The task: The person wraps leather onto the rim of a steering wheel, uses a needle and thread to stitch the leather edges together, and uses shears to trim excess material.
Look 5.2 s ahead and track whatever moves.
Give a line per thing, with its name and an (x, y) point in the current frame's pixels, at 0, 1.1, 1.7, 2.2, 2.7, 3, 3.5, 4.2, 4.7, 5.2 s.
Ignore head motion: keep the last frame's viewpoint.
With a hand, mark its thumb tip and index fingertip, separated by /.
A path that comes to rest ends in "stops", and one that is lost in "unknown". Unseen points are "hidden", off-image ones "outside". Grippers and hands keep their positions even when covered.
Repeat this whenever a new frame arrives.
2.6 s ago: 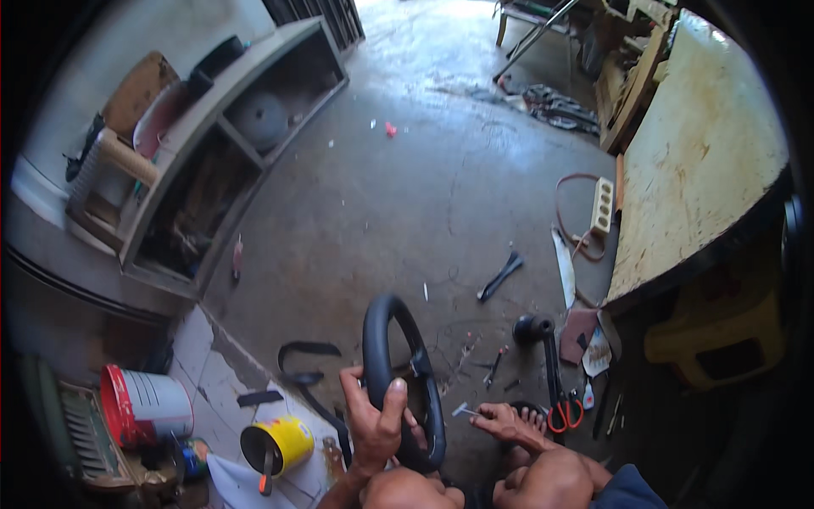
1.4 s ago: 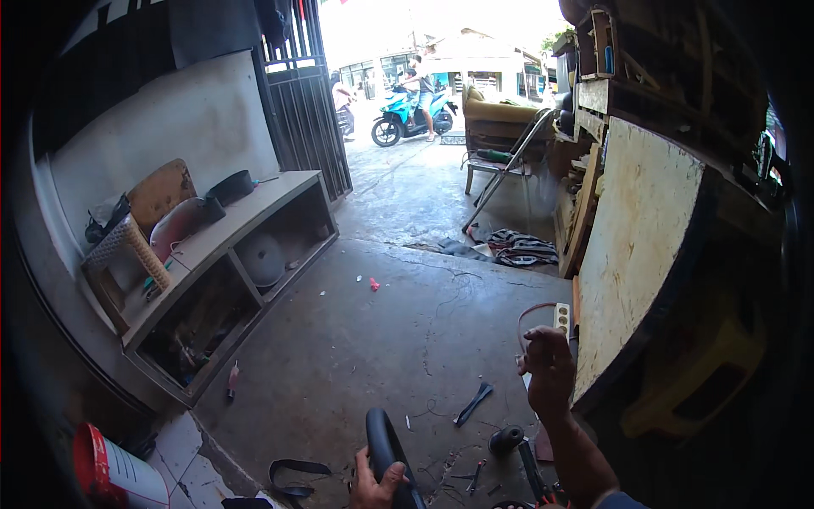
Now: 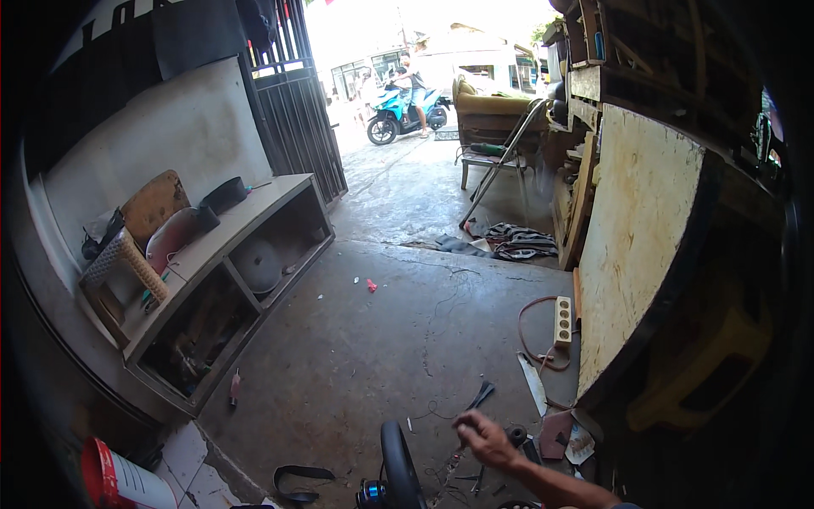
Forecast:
black leather-wrapped steering wheel: (398, 481) outside outside outside outside stops
sewing needle with black thread: hidden hidden (450, 497) (430, 501) (428, 505) stops
left hand: (352, 504)/(343, 498) outside outside outside stops
right hand: (458, 431)/(455, 425) outside (458, 503)/(458, 496) (437, 502)/(435, 499) (433, 505)/(435, 502) (431, 506)/(432, 502) stops

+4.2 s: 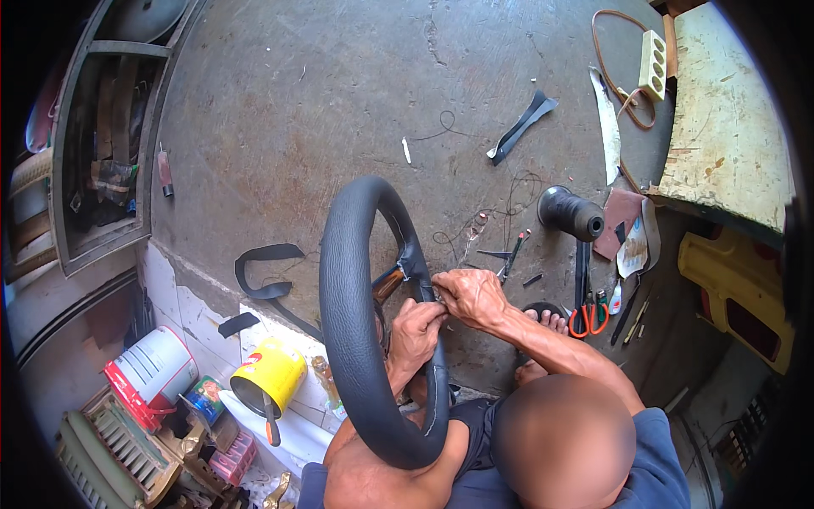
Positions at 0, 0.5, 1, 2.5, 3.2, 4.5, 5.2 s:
left hand: (441, 316)/(444, 309) (441, 317)/(443, 310) (444, 316)/(446, 310) (442, 320)/(443, 314) (436, 325)/(438, 314) (434, 366)/(439, 352) (506, 351)/(507, 344)
right hand: (442, 289)/(442, 285) (440, 288)/(438, 282) (439, 286)/(435, 278) (441, 291)/(440, 286) (430, 300)/(426, 290) (587, 334)/(581, 334) (526, 358)/(524, 334)

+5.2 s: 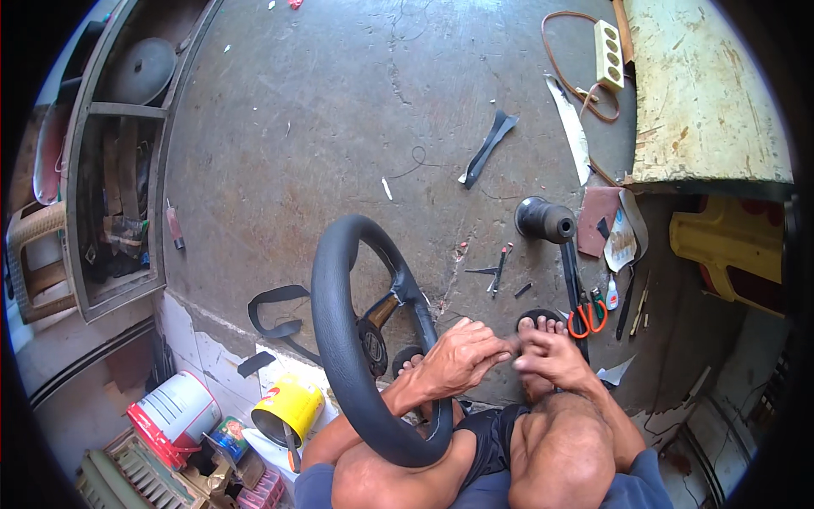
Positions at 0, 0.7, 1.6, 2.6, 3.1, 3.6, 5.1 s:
left hand: (502, 359)/(503, 352) (499, 423)/(499, 421) (430, 335)/(428, 327) (444, 343)/(444, 336) stops
right hand: (527, 364)/(523, 341) (503, 341)/(505, 331) (461, 353)/(450, 349) (453, 321)/(448, 311) (443, 319)/(439, 309) (442, 319)/(439, 310) (440, 320)/(446, 319)

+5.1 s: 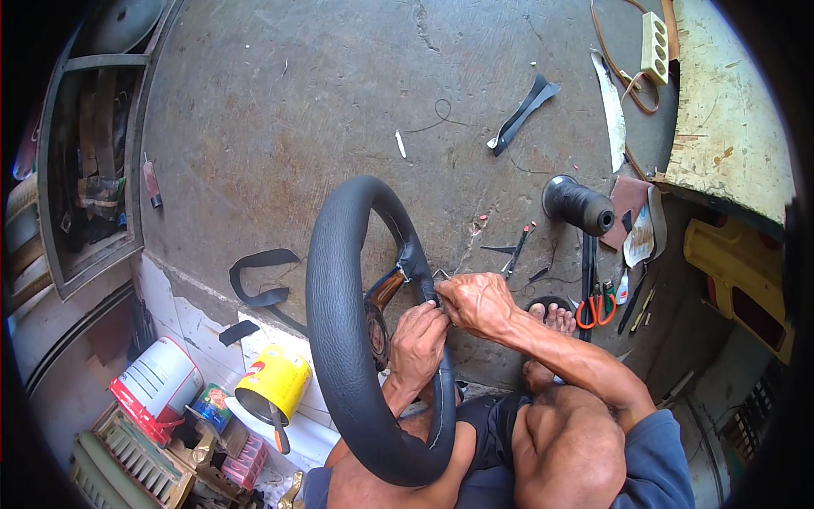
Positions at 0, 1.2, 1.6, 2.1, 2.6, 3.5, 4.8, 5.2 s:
right hand: (445, 299)/(451, 297) (453, 292)/(450, 287) (462, 294)/(452, 285) (453, 293)/(447, 278) (457, 275)/(452, 258) (600, 310)/(590, 309) (683, 345)/(677, 346) (464, 319)/(454, 327)

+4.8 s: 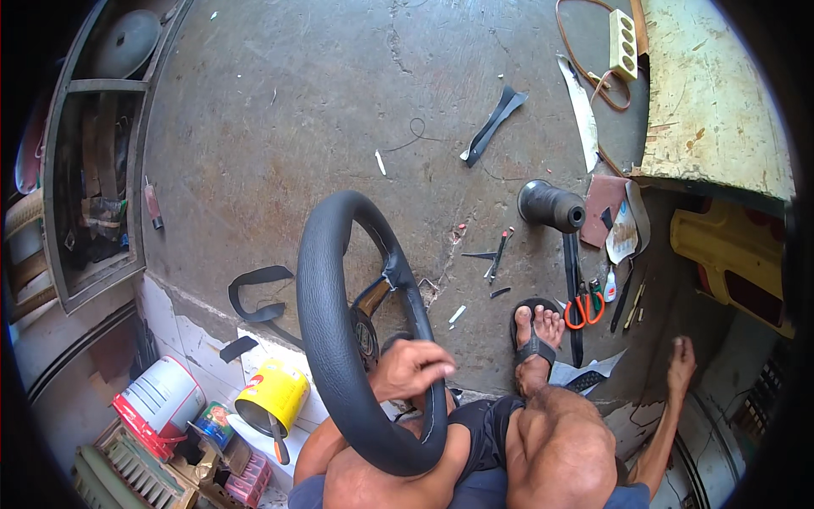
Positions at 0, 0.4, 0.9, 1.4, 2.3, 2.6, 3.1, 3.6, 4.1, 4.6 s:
sewing needle with black thread: hidden hidden (459, 323) (444, 331) (428, 309) stops
left hand: (450, 369)/(451, 365) (505, 431)/(503, 429) (421, 331)/(422, 313) (433, 338)/(433, 329) (430, 343)/(435, 336) stops
right hand: (677, 335)/(672, 337) (448, 325)/(440, 334) (466, 328)/(462, 340) (466, 332)/(456, 335) (447, 324)/(441, 310) (448, 325)/(440, 309) (447, 323)/(442, 310) (445, 315)/(450, 311) (452, 314)/(448, 308) (450, 314)/(443, 308)

